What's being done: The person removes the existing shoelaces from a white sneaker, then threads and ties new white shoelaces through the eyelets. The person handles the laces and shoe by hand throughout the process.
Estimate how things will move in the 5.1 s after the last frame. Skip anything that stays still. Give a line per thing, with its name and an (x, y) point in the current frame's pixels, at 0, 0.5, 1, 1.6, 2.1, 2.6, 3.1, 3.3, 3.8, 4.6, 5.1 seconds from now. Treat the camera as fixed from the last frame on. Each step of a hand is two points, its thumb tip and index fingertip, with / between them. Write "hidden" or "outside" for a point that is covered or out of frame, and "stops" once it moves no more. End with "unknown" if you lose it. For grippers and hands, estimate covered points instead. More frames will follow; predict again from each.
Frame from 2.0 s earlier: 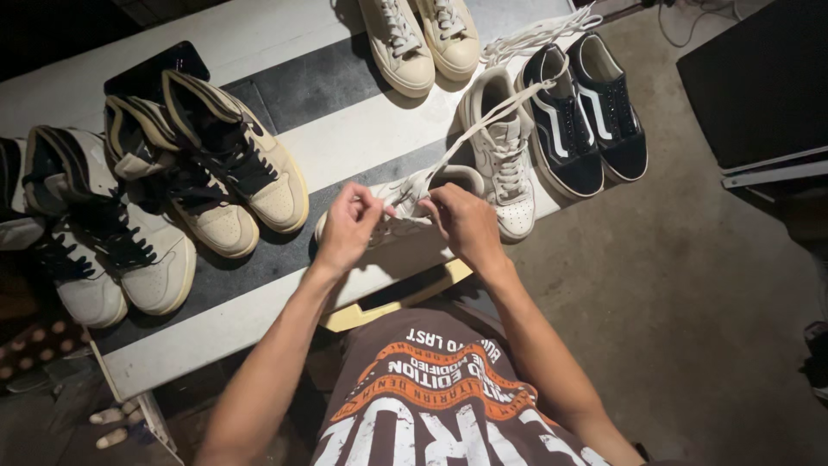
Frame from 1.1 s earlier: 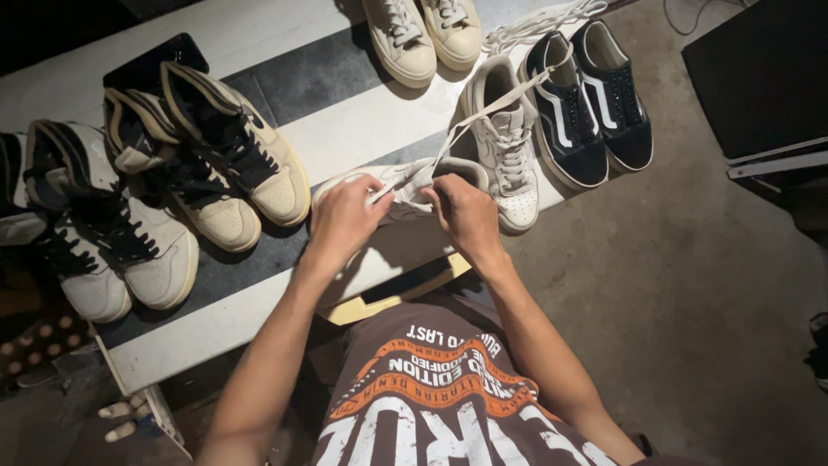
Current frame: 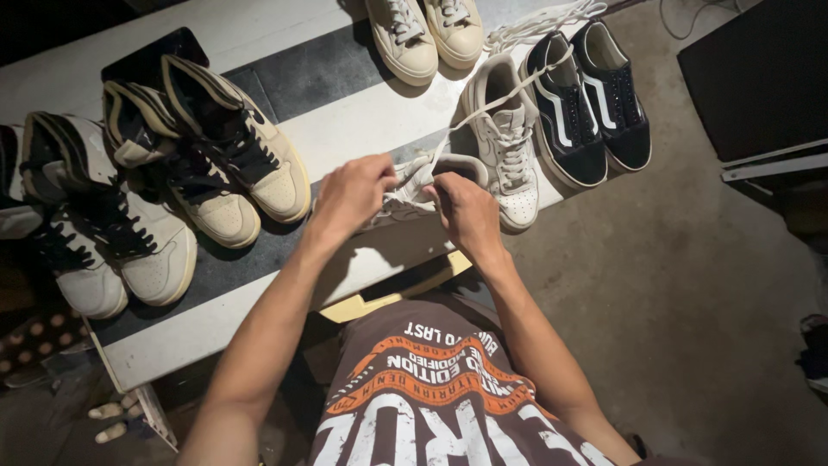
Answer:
white shoelace: (406, 188) (331, 185) (412, 181) (411, 184) (414, 193) (399, 196) (382, 192) (381, 190) (378, 188) (379, 185) (385, 194)
left hand: (399, 180)/(393, 178) (200, 102)/(199, 93) (404, 208)/(400, 188) (392, 192)/(390, 192) (414, 211)/(407, 196) (406, 213)/(386, 203) (331, 177)/(336, 202) (370, 186)/(351, 174) (321, 195)/(330, 181) (422, 235)/(423, 232) (382, 185)/(362, 140)
right hand: (426, 187)/(436, 189) (427, 186)/(438, 183) (425, 185)/(434, 183) (421, 205)/(441, 188) (426, 208)/(441, 186) (426, 208)/(444, 190) (432, 203)/(450, 186) stops

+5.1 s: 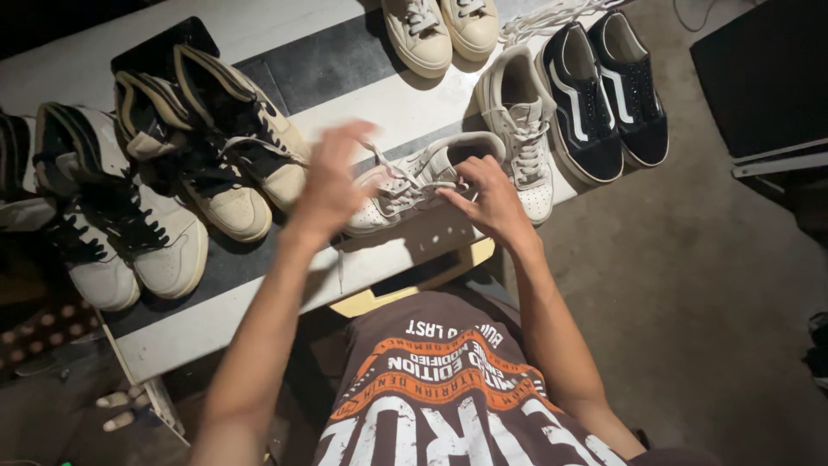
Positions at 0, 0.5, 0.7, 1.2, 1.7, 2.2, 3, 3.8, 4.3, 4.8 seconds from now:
white shoelace: (395, 188) (374, 188) (315, 185) (320, 191) (453, 180) (542, 146) (413, 176) (406, 180) (400, 183) (416, 172)
left hand: (392, 179)/(373, 133) (316, 191)/(318, 194) (115, 169)/(129, 175) (159, 144)/(163, 136) (397, 112)/(396, 52) (401, 184)/(405, 168) (403, 175)/(396, 176) (381, 164)/(371, 166) (380, 164)/(376, 163) (406, 171)/(401, 154)
right hand: (441, 193)/(458, 177) (440, 190)/(458, 178) (443, 192)/(462, 181) (442, 189)/(466, 148) (521, 116)/(519, 140) (735, 61)/(721, 70) (432, 178)/(447, 171) (436, 172)/(448, 176) (432, 173)/(450, 182) (441, 170)/(447, 166)

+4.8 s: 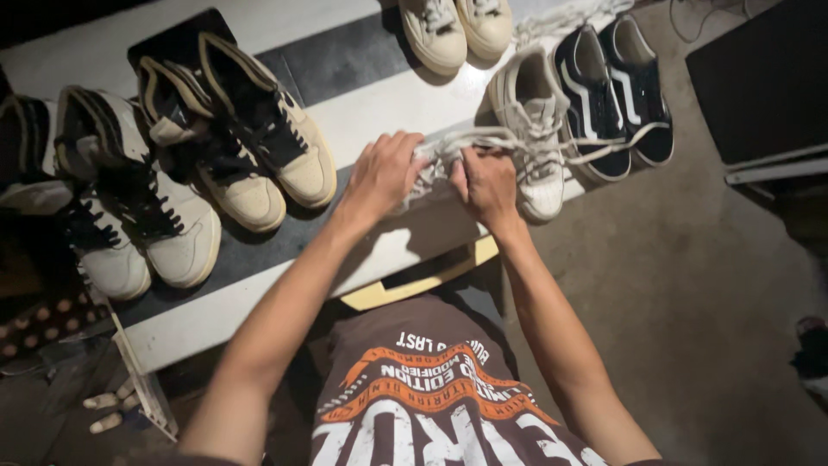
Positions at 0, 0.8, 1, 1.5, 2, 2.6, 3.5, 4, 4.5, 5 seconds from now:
white sneaker: (435, 168) (423, 177) (425, 174) (428, 174) (420, 177) (394, 165) (285, 331) (278, 285) (287, 260) (333, 198)
white shoelace: (432, 166) (404, 179) (417, 179) (414, 180) (385, 184) (389, 163) (277, 349) (266, 290) (279, 243) (310, 211)
left hand: (422, 165)/(418, 148) (352, 177)/(344, 171) (407, 163)/(404, 144) (400, 170)/(395, 171) (307, 207)/(303, 206) (370, 170)/(370, 163) (252, 406)/(261, 403) (260, 307)/(234, 307) (266, 255)/(263, 265) (250, 258)/(241, 258)
right hand: (455, 164)/(460, 160) (450, 167)/(461, 173) (450, 168)/(459, 171) (454, 161)/(462, 166) (452, 164)/(462, 169) (411, 164)/(420, 166) (294, 289)/(274, 287) (296, 268)/(280, 276) (303, 246)/(288, 254) (372, 173)/(356, 170)

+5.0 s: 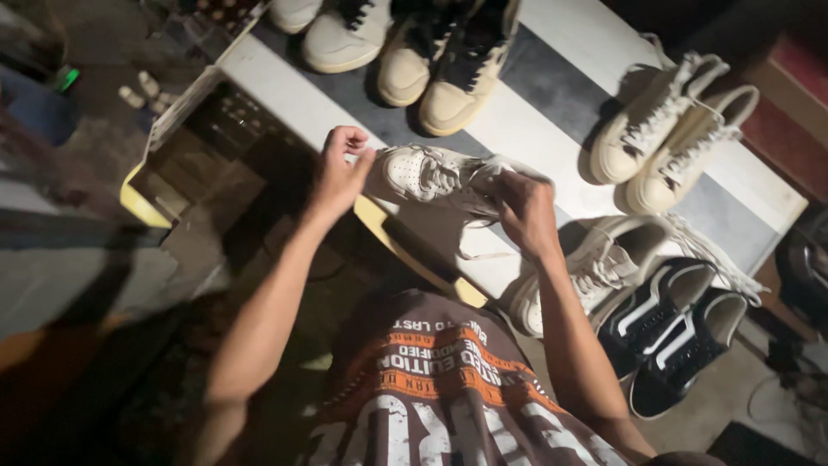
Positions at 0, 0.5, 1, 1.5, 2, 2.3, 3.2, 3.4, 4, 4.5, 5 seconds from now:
white sneaker: (461, 179) (546, 199) (545, 212) (654, 347) outside outside outside outside (663, 402) (690, 384) (680, 325)
white shoelace: (435, 168) (546, 190) (543, 199) (631, 332) (617, 456) outside outside outside (787, 392) (685, 255) (673, 312)
left hand: (370, 147)/(364, 140) (537, 186)/(538, 176) (530, 196)/(532, 182) (594, 329)/(629, 330) (594, 433)/(618, 443) (628, 462)/outside outside (663, 462)/(677, 461) (810, 321)/(813, 327) (750, 119)/(737, 119) (644, 312)/(666, 294)
right hand: (502, 194)/(496, 181) (563, 217)/(560, 215) (567, 224)/(563, 229) (660, 381)/(656, 373) outside outside outside outside (678, 444)/(672, 443) (697, 419)/(703, 417) (696, 362)/(700, 357)

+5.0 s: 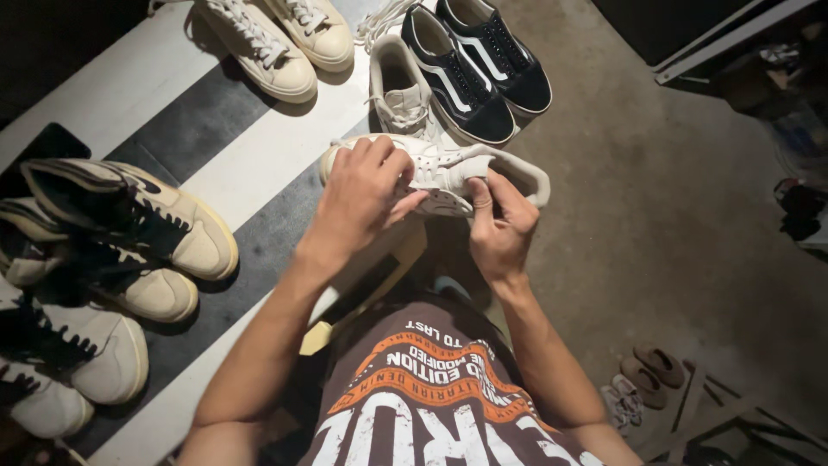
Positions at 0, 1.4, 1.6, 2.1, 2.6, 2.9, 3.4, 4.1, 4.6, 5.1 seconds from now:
white sneaker: (437, 177) (362, 213) (334, 221) (259, 203) (253, 198) (241, 204) (237, 206) (229, 214) (248, 198) (254, 192)
white shoelace: (426, 173) (347, 224) (309, 235) (233, 211) (229, 212) (223, 217) (159, 204) (190, 200) (303, 146) (290, 106)
left hand: (420, 198)/(405, 176) (340, 229)/(339, 203) (297, 239)/(289, 228) (249, 219)/(225, 178) (220, 222)/(215, 201) (219, 219)/(209, 207) (103, 150)/(100, 149) (218, 100)/(202, 107) (226, 193)/(222, 180) (230, 231)/(234, 201)
right hand: (475, 179)/(472, 170) (391, 217)/(377, 197) (352, 217)/(339, 202) (284, 205)/(253, 183) (280, 195)/(249, 170) (263, 186)/(241, 168) (264, 190)/(244, 171) (236, 228)/(210, 192) outside/(390, 5) outside

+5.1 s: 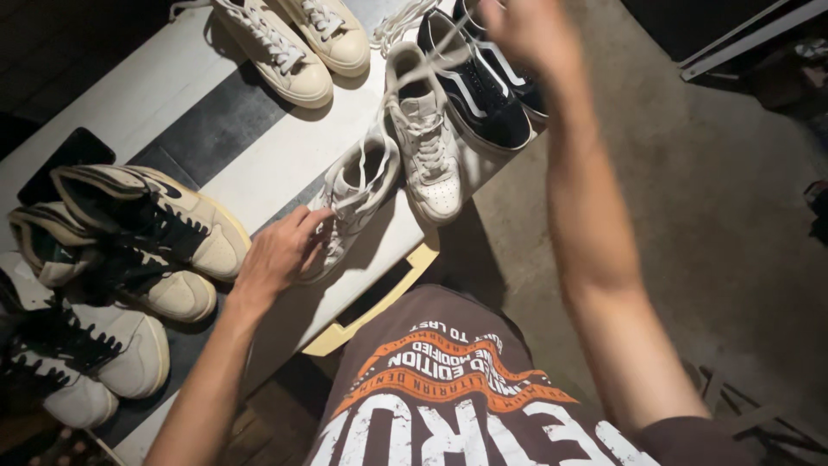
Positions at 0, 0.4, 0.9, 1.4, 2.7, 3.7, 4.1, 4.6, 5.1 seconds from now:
white shoelace: (382, 123) (355, 185) (340, 192) (348, 178) (337, 227) (345, 202) (341, 214) (340, 210) (340, 232)
left hand: (321, 243)/(327, 215) (329, 238)/(326, 224) (331, 228)/(326, 220) (336, 230)/(336, 222) (324, 250)/(320, 249) (369, 248)/(366, 245) (361, 228)/(331, 234) (365, 232)/(342, 225) (327, 245)/(325, 250)
right hand: (481, 3)/(486, 5) (373, 222)/(364, 191) (353, 213)/(354, 190) (348, 211)/(353, 195) (356, 197)/(354, 195) (357, 193)/(355, 199) (353, 197)/(349, 200) stops

